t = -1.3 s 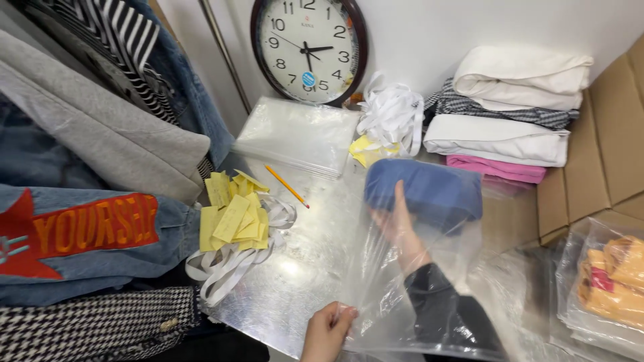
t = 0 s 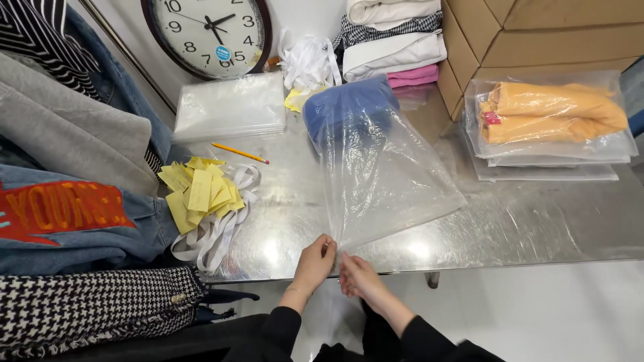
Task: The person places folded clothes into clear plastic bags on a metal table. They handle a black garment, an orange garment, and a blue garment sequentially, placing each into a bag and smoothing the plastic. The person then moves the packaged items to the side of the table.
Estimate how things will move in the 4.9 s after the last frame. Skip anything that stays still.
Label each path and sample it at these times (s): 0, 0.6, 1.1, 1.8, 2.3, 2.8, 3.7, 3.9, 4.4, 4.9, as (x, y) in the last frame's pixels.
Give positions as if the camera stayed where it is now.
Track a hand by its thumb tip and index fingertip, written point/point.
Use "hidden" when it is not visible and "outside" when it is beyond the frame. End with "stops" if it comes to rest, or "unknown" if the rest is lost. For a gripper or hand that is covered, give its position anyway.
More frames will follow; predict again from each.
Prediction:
folded blue garment: (350, 111) (350, 111) (350, 111) (350, 111) (350, 111) (350, 111) (373, 183) (373, 193) (374, 212) (380, 204)
clear plastic zip bag: (374, 166) (374, 159) (370, 159) (360, 168) (357, 206) (357, 195) (384, 208) (388, 205) (373, 222) (378, 207)
left hand: (333, 244)/(334, 254) (335, 240)/(334, 250) (333, 236)/(335, 245) (319, 233)/(311, 254) (286, 286)/(294, 276) (288, 225)/(315, 197) (294, 218)/(299, 225) (292, 217)/(299, 225) (307, 218)/(295, 219) (368, 187)/(349, 164)
right hand: (345, 251)/(343, 268) (347, 232)/(347, 247) (386, 214)/(385, 227) (410, 215)/(410, 225) (451, 252)/(453, 254) (416, 215)/(398, 201) (482, 236)/(473, 234) (503, 218)/(489, 218) (444, 218)/(445, 219) (388, 181)/(387, 158)

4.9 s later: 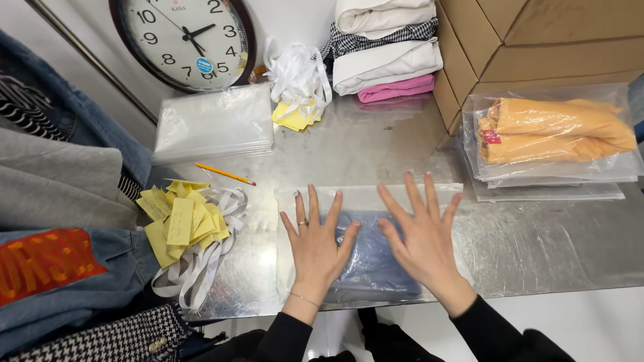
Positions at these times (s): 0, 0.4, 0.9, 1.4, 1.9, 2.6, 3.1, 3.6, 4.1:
folded blue garment: (370, 255) (360, 239) (359, 239) (365, 242) (380, 252) (391, 261) (596, 222) outside outside
clear plastic zip bag: (370, 246) (363, 245) (363, 247) (365, 252) (366, 258) (375, 271) (525, 238) (557, 238) (594, 225)
left hand: (359, 224)/(339, 196) (360, 224)/(338, 197) (360, 226)/(339, 203) (360, 228)/(340, 212) (348, 214)/(326, 214) (315, 242)/(315, 245) (463, 225)/(470, 219) (490, 265)/(502, 263) (596, 204)/(583, 174)
right hand: (381, 220)/(380, 192) (367, 222)/(369, 196) (366, 225)/(368, 202) (367, 226)/(368, 212) (384, 219)/(387, 208) (432, 239)/(419, 247) (606, 243)/(605, 210) outside (595, 211)/(601, 190)

